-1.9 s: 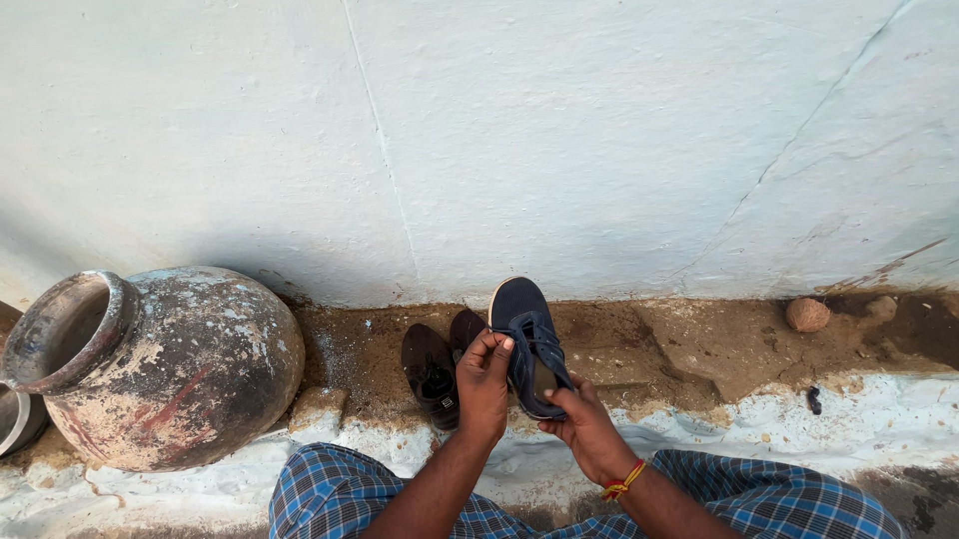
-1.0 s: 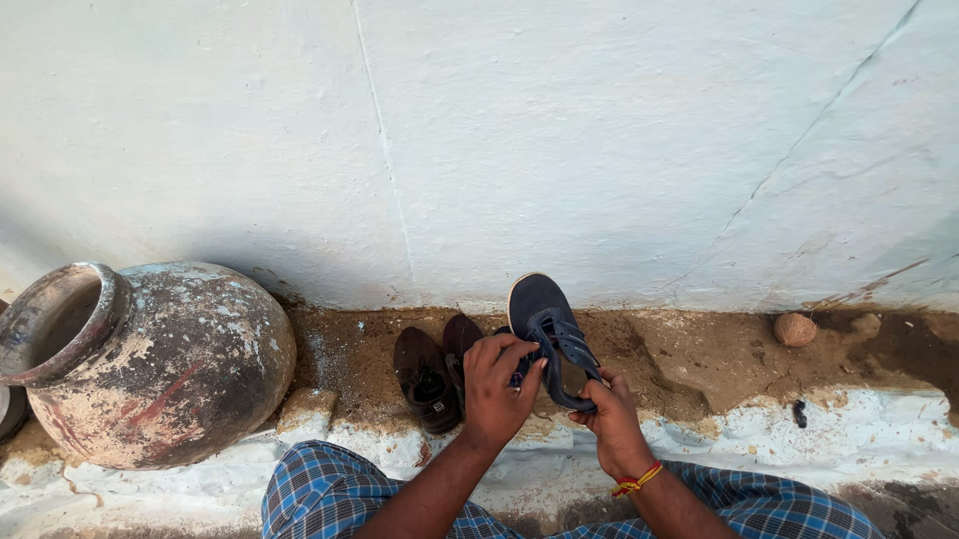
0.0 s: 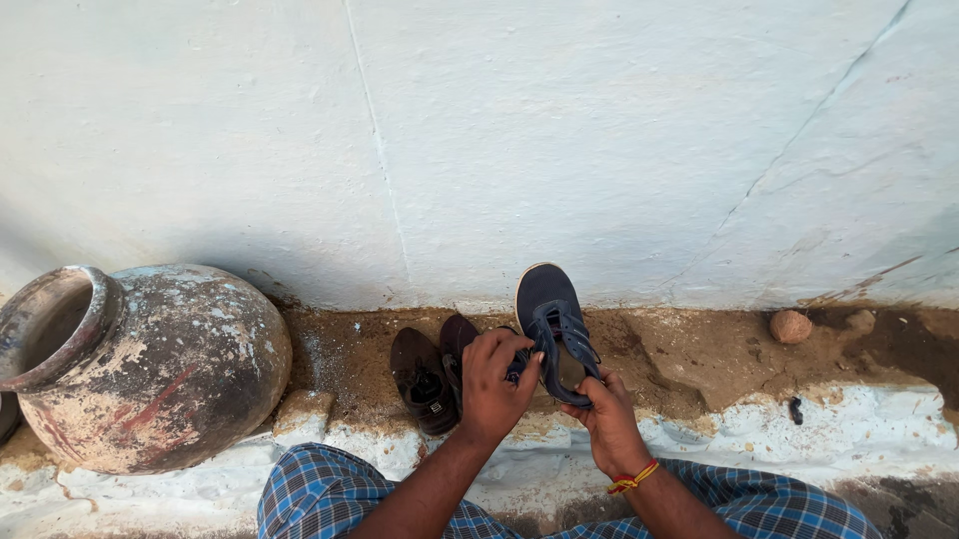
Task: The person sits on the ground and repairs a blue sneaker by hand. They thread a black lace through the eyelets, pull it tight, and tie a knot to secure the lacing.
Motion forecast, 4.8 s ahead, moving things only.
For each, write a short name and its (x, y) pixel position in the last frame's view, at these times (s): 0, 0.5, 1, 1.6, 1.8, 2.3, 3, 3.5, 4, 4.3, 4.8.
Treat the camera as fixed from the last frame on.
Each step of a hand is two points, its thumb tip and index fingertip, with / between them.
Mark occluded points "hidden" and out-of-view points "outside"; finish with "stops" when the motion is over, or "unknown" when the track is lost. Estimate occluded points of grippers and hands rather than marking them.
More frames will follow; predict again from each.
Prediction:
navy blue sneaker: (557, 332) (549, 337) (545, 340) (556, 332) (554, 336) (566, 329) (608, 312) (611, 308) (576, 326) (584, 321) (667, 290)
black shoelace: hidden hidden hidden hidden hidden (529, 344) (566, 352) (551, 360) (545, 379) (548, 369) (530, 293)
left hand: (537, 359)/(527, 346) (531, 353)/(527, 347) (523, 349)/(521, 344) (528, 356)/(518, 343) (533, 354)/(527, 347) (520, 361)/(513, 358) (515, 377)/(509, 375) (530, 384)/(523, 384) (541, 363)/(537, 340) (511, 349)/(514, 351) (421, 312)/(426, 309)
right hand: (582, 382)/(582, 369) (576, 387)/(579, 372) (575, 388)/(577, 372) (582, 380)/(583, 371) (581, 382)/(582, 371) (590, 377)/(589, 371) (626, 361)/(625, 363) (633, 358)/(622, 357) (603, 377)/(600, 367) (613, 368)/(612, 358) (680, 339)/(673, 338)

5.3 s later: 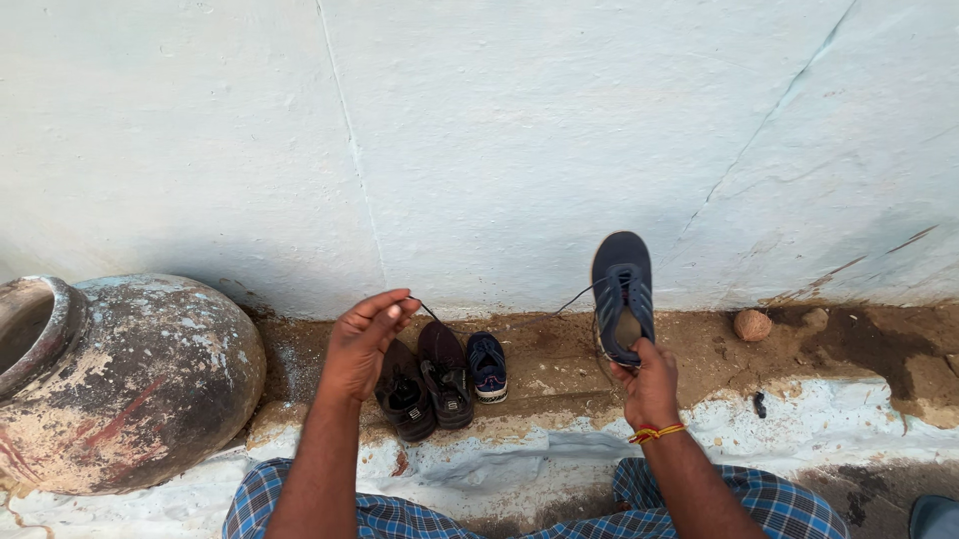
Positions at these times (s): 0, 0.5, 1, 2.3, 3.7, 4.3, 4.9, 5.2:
navy blue sneaker: (623, 298) (531, 333) (521, 339) (517, 339) (524, 382) stops
black shoelace: (502, 325) (500, 356) (497, 382) (517, 343) (528, 362) stops
left hand: (398, 310)/(404, 297) (477, 330)/(487, 318) (498, 334)/(508, 323) (515, 345)/(513, 346) (527, 367)/(523, 369) (526, 365)/(523, 366) (527, 370)/(526, 369) (524, 371)/(516, 359)
right hand: (637, 341)/(641, 342) (562, 372)/(565, 361) (554, 377)/(557, 367) (554, 371)/(544, 358) (551, 368)/(539, 366) (539, 374)/(536, 369) stops

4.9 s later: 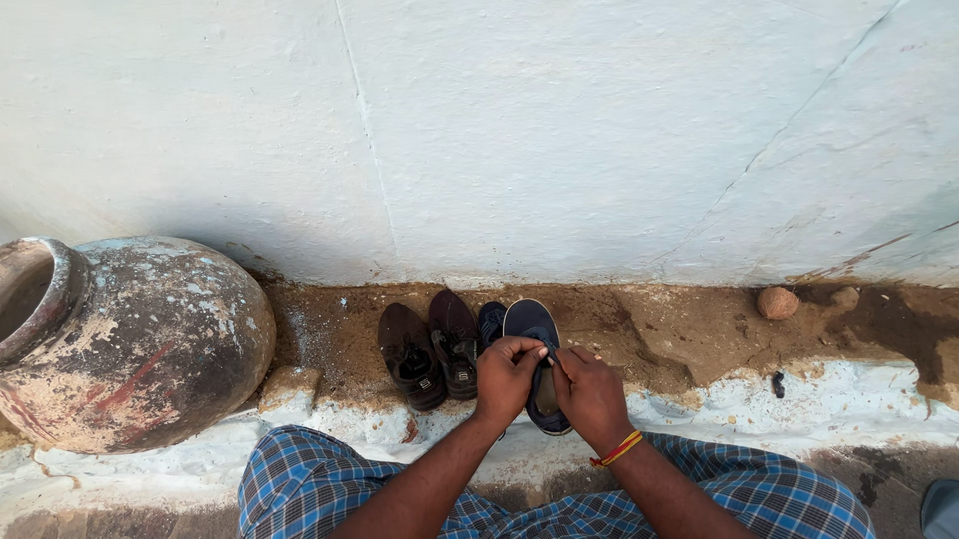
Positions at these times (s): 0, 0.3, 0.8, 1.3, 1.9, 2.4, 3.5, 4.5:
navy blue sneaker: (539, 364) (542, 360) (541, 364) (540, 365) (541, 364) (542, 355) (539, 333) (536, 329)
black shoelace: (544, 349) (542, 345) (546, 349) (545, 349) (547, 351) (539, 346) (559, 334) (555, 330)
left hand: (542, 349)/(541, 347) (539, 350)/(531, 337) (542, 353)/(538, 327) (539, 348)/(539, 333) (544, 349)/(540, 331) (537, 370)/(506, 348) (515, 344)/(508, 341) (513, 340)/(506, 336)
right hand: (553, 364)/(556, 360) (555, 363)/(556, 353) (557, 361)/(557, 353) (555, 363)/(555, 357) (554, 363)/(555, 357) (566, 354)/(566, 349) (580, 344)/(577, 339) (573, 347)/(574, 338)

